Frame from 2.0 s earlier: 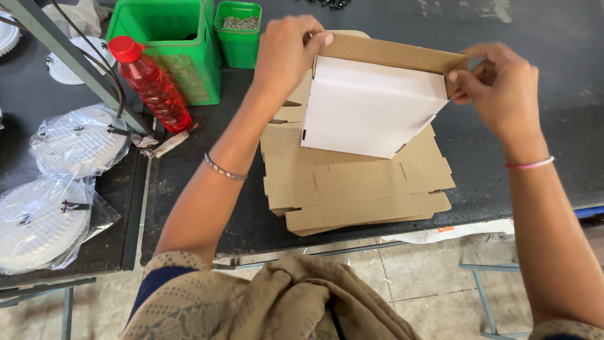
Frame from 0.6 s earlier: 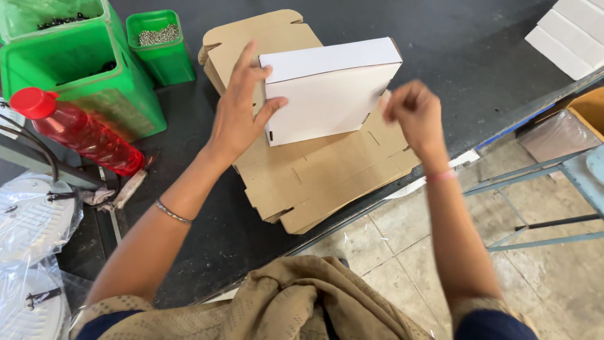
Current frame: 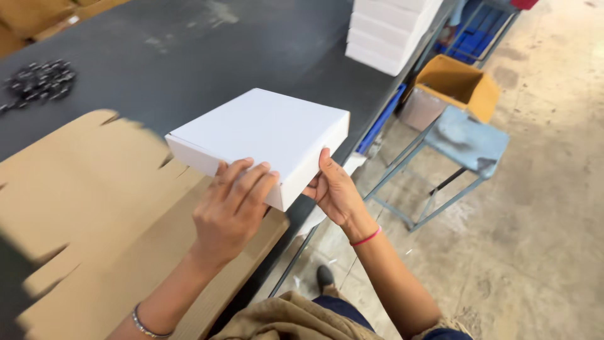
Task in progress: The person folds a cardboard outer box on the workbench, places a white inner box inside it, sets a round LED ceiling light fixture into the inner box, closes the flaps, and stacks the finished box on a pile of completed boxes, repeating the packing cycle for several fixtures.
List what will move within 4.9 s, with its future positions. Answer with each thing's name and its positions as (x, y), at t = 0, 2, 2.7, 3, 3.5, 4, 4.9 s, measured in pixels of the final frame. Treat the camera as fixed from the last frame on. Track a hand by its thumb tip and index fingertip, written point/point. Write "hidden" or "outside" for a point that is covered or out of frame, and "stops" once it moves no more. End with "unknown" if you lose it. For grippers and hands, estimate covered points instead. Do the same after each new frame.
brown and white folding cardboard box: (118, 236) (118, 236) (105, 293) (121, 278) (135, 267) (155, 250) (160, 245)
left hand: (263, 195)/(272, 172) outside (115, 338)/outside outside/(95, 332) (140, 329)/(138, 318) (139, 326)/(132, 316) (154, 336)/(106, 329)
right hand: (328, 149)/(297, 151) (315, 86)/(312, 81) (260, 159)/(267, 144) (267, 157)/(266, 143) (218, 170)/(215, 152) (238, 308)/(217, 313) (258, 206)/(246, 188)

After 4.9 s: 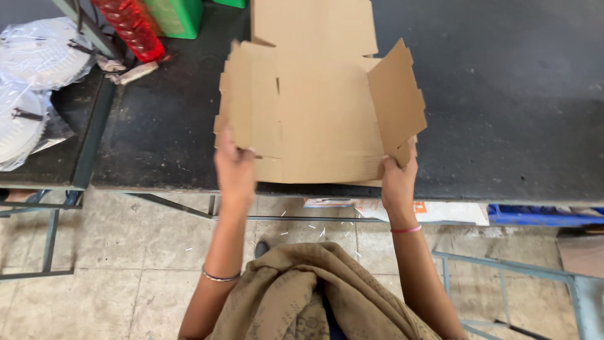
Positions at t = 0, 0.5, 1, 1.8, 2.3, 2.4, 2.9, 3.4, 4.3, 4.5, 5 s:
brown and white folding cardboard box: (323, 106) (312, 107) (312, 108) (323, 109) (322, 112) (322, 114) (322, 112) (311, 114) (315, 107) (322, 99) (327, 97)
left hand: (252, 155)/(240, 123) (230, 133)/(246, 117) (304, 159)/(286, 129) (273, 67)/(257, 70) (291, 93)/(295, 71) (295, 92)/(300, 74) (279, 34)/(282, 55) (170, 149)/(188, 147) (270, 159)/(267, 134) (212, 125)/(212, 108) (269, 22)/(288, 32)
right hand: (384, 157)/(390, 136) (371, 166)/(377, 154) (316, 188)/(345, 142) (364, 78)/(361, 79) (344, 100)/(358, 83) (339, 98)/(351, 82) (383, 39)/(362, 68) (456, 169)/(425, 168) (329, 176)/(316, 162) (337, 157)/(332, 152) (342, 159)/(336, 154)

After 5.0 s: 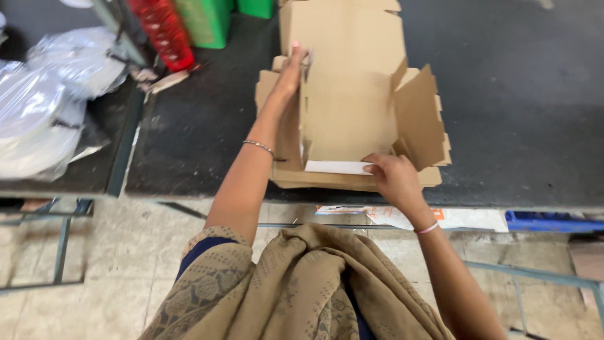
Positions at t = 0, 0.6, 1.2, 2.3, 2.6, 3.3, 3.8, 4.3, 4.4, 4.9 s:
brown and white folding cardboard box: (354, 106) (355, 116) (359, 122) (380, 117) (386, 111) (341, 128) (344, 120) stops
left hand: (300, 33)/(314, 43) (294, 59)/(302, 67) (318, 90)/(308, 78) (346, 152)/(336, 130) (366, 159)/(353, 140) (357, 145)/(340, 132) (329, 160)/(330, 160) (360, 193)/(333, 167) (361, 197)/(337, 164) (349, 186)/(339, 173)
right hand: (372, 168)/(366, 162) (371, 168)/(364, 163) (338, 177)/(320, 159) (374, 173)/(374, 157) (377, 172)/(378, 161) (409, 142)/(401, 125) (417, 178)/(403, 154) (410, 174)/(398, 152) stops

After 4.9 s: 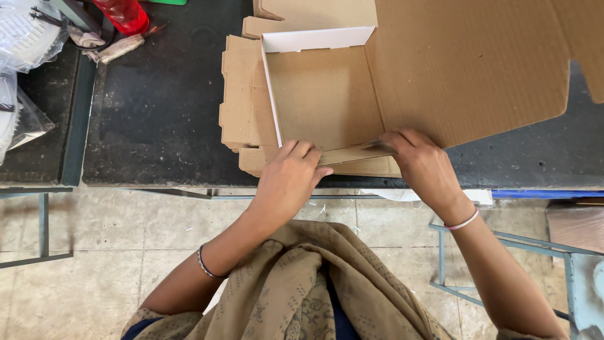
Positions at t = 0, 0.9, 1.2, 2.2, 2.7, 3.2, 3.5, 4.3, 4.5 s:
left hand: (328, 172)/(317, 156) (317, 127)/(314, 100) (321, 127)/(327, 114) (329, 154)/(348, 126) (322, 142)/(349, 118) (323, 143)/(346, 119) (325, 152)/(335, 117) (316, 100)/(319, 93) (308, 117)/(315, 119)
right hand: (397, 153)/(383, 135) (377, 131)/(366, 104) (379, 126)/(364, 102) (380, 124)/(374, 120) (379, 124)/(369, 120) (380, 121)/(372, 119) (374, 120)/(371, 120) (351, 125)/(347, 111) (347, 125)/(351, 118)

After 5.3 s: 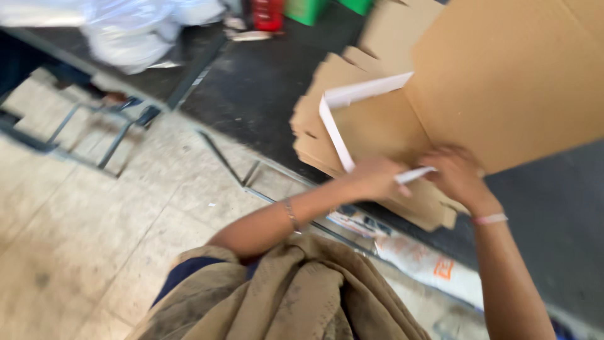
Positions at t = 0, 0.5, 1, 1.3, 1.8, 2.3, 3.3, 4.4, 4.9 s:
brown and white folding cardboard box: (382, 127) (404, 127) (402, 128) (402, 128) (402, 128) (402, 128) (400, 129) (406, 127) (437, 75)
round white LED light in plastic bag: (127, 19) (127, 19) (167, 29) (171, 41) (285, 106) (409, 126) (391, 139) hidden hidden
left hand: (407, 195)/(402, 180) (296, 127)/(288, 91) (140, 30)/(121, 37) (139, 36)/(132, 42) (244, 90)/(235, 74) (336, 82)/(335, 62) (412, 14)/outside (346, 141)/(356, 101) (409, 20)/(401, 1)
right hand: (426, 175)/(424, 165) (453, 129)/(442, 122) unknown

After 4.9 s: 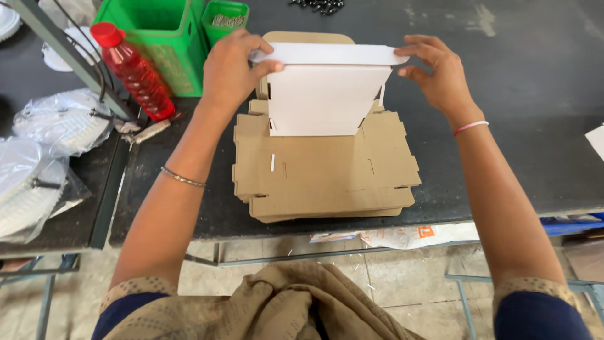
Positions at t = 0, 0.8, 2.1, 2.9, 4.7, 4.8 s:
brown and white folding cardboard box: (326, 93) (331, 86) (331, 93) (344, 98) hidden hidden
left hand: (280, 65)/(265, 53) (280, 13)/(270, 30) (290, 87)/(274, 63) (329, 105)/(319, 66) (269, 199)/(253, 182) (249, 194)/(234, 179)
right hand: (398, 70)/(398, 51) (399, 45)/(406, 32) (387, 140)/(385, 137) (303, 217)/(304, 214) (536, 167)/(530, 170) (486, 164)/(481, 165)

